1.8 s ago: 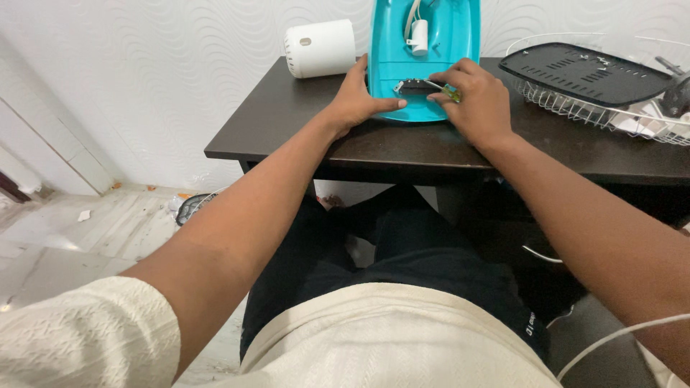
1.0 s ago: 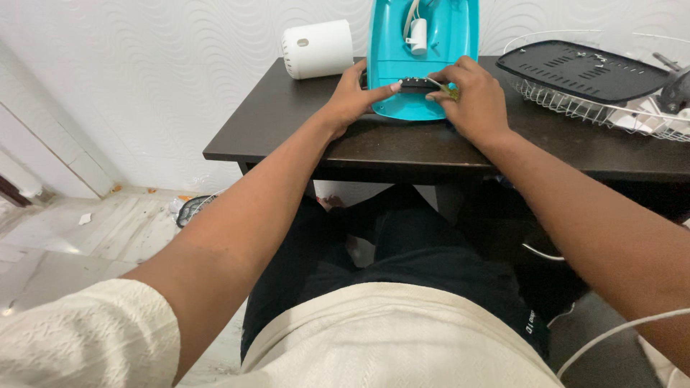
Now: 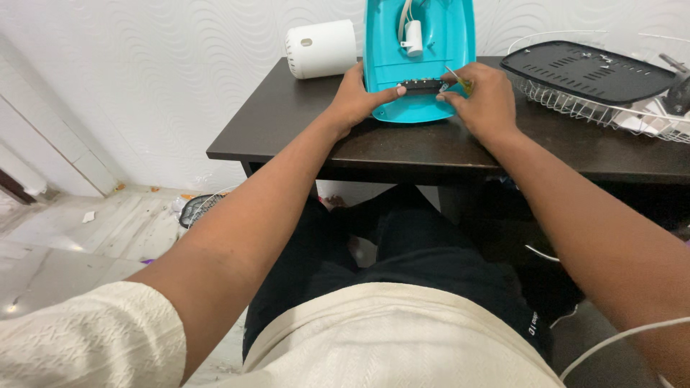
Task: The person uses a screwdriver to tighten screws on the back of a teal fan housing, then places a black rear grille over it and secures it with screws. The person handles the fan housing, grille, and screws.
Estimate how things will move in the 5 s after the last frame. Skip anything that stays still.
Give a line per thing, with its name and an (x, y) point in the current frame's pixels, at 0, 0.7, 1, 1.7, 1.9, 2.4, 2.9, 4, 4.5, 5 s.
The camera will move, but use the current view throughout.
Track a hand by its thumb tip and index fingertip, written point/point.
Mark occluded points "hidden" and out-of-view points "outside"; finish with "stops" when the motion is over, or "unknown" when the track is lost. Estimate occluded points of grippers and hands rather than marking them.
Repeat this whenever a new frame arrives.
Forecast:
yellow-handled screwdriver: (461, 81) (461, 81) (459, 87) (454, 91) (453, 92) (441, 97) (442, 98) (543, 37) (628, 29) (607, 44)
left hand: (404, 93)/(384, 67) (404, 95)/(383, 68) (403, 96)/(382, 67) (403, 99)/(385, 67) (403, 98)/(386, 68) (403, 99)/(390, 69) (404, 93)/(389, 69) (417, 85)/(385, 66) stops
right hand: (438, 97)/(445, 78) (438, 96)/(447, 80) (440, 97)/(449, 82) (442, 97)/(442, 66) (437, 103)/(437, 69) (428, 104)/(421, 85) (431, 99)/(420, 86) (519, 53)/(519, 41) (609, 61)/(620, 52) (600, 68)/(611, 59)

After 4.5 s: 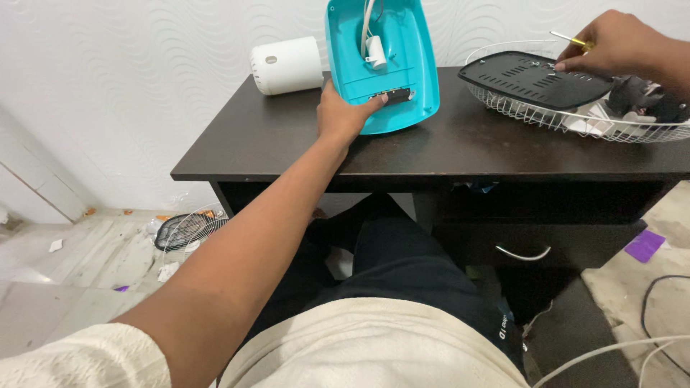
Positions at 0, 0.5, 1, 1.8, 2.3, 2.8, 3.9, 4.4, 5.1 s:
yellow-handled screwdriver: (578, 42) (560, 56) (537, 14) (454, 85) (450, 88) (445, 92) (436, 89) (445, 74) (446, 105)
small metal screw: hidden (550, 76) (505, 83) (414, 97) stops
right hand: (563, 72)/(573, 63) (557, 78)/(565, 69) (515, 49)/(521, 46) (418, 100)/(424, 92) (416, 102)/(421, 94) (419, 99)/(422, 95) (418, 99)/(422, 98) (442, 77)/(457, 73) (435, 106)/(442, 98)

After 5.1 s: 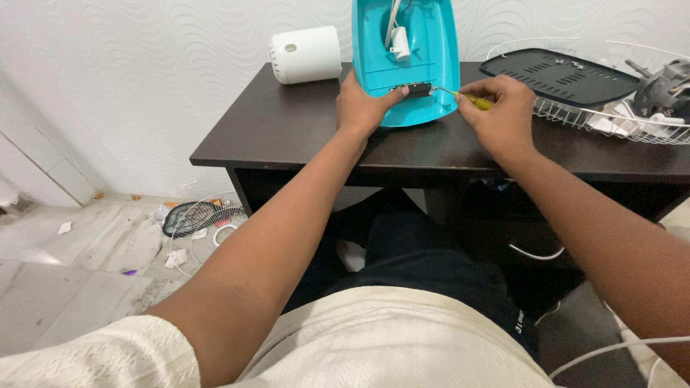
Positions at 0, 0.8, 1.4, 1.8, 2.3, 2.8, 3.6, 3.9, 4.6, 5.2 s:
yellow-handled screwdriver: (468, 98) (458, 90) (456, 84) (458, 82) stops
left hand: (408, 94)/(380, 72) (407, 94)/(380, 72) (406, 94)/(378, 72) (406, 93)/(379, 73) (407, 93)/(381, 71) (406, 93)/(379, 71) (408, 92)/(380, 72) (407, 93)/(379, 73) (407, 92)/(380, 72) (406, 93)/(387, 89)
right hand: (457, 99)/(464, 91) (452, 96)/(464, 81) (454, 89)/(461, 74) (461, 89)/(468, 67) (463, 88)/(471, 68) (459, 86)/(480, 71) (469, 88)/(475, 66) (462, 85)/(478, 69) (472, 84)/(475, 61) (465, 82)/(475, 71)

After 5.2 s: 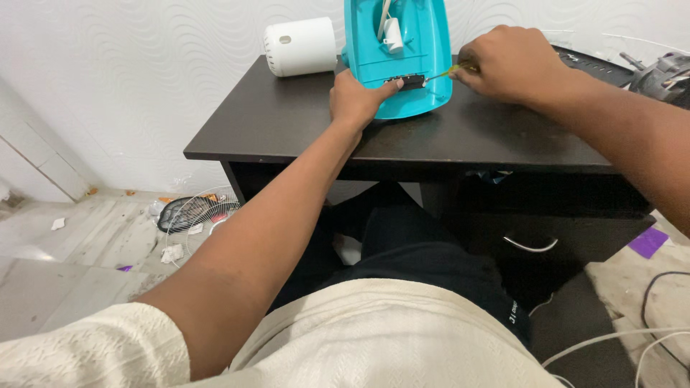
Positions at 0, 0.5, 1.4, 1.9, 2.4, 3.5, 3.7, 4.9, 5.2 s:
yellow-handled screwdriver: (453, 70) (445, 78) (443, 80) (445, 80) (441, 81) (461, 75) (546, 27) (575, 36) (573, 32)
left hand: (400, 86)/(380, 82) (404, 87)/(383, 88) (402, 88)/(382, 85) (403, 88)/(381, 86) (400, 89)/(384, 89) (394, 68)/(349, 60) (394, 33)/outside (490, 128)/(494, 95) (488, 125)/(494, 97)
right hand: (458, 75)/(468, 64) (454, 87)/(463, 71) (447, 81)/(461, 83) (448, 79)/(459, 89) (448, 92)/(466, 82) (461, 80)/(476, 75) (547, 43)/(558, 39) (574, 58)/(590, 40) (586, 54)/(574, 42)

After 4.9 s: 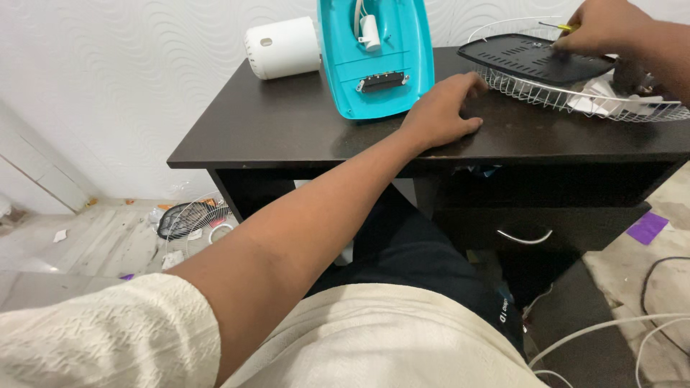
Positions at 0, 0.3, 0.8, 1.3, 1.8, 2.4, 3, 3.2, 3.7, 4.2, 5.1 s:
yellow-handled screwdriver: (561, 27) (559, 23) (551, 27) (556, 15) (479, 33) (487, 68) (405, 75) (403, 73) (400, 76) (393, 77) (388, 81)
small metal screw: hidden hidden hidden hidden (447, 52) (448, 75) (376, 86) (374, 85) (372, 88) stops
left hand: (479, 121)/(482, 88) (477, 118)/(482, 90) (477, 117)/(479, 90) (477, 117)/(479, 91) (460, 76)/(455, 70) (447, 74)/(445, 72) (343, 69)/(339, 63) (361, 90)/(345, 69) (369, 91)/(357, 70) stops
right hand: (560, 49)/(575, 31) (572, 44)/(560, 33) (554, 47)/(566, 31) (552, 41)/(551, 33) (464, 50)/(455, 51) (452, 78)/(454, 81) (382, 90)/(386, 86) (379, 89)/(385, 86) (376, 91)/(381, 90) stops

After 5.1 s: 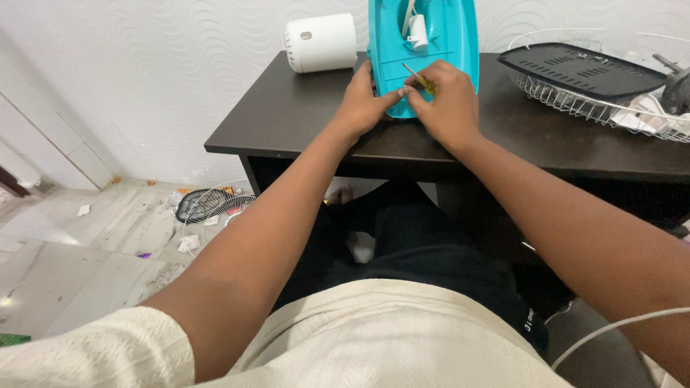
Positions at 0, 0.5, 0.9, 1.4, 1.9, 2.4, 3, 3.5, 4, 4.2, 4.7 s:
yellow-handled screwdriver: (422, 80) (439, 76) (453, 86) (442, 92) (444, 90) (440, 78) (443, 73) (440, 71) stops
small metal screw: (404, 89) (414, 79) stops
right hand: (406, 90)/(411, 85) (428, 85)/(446, 67) (445, 86)/(448, 78) (434, 91)/(438, 84) (435, 89)/(440, 82) (437, 86)/(443, 73) (437, 75)/(445, 68) (437, 78)/(449, 71) (433, 75)/(451, 67) (440, 80)/(445, 57) (445, 80)/(446, 60)

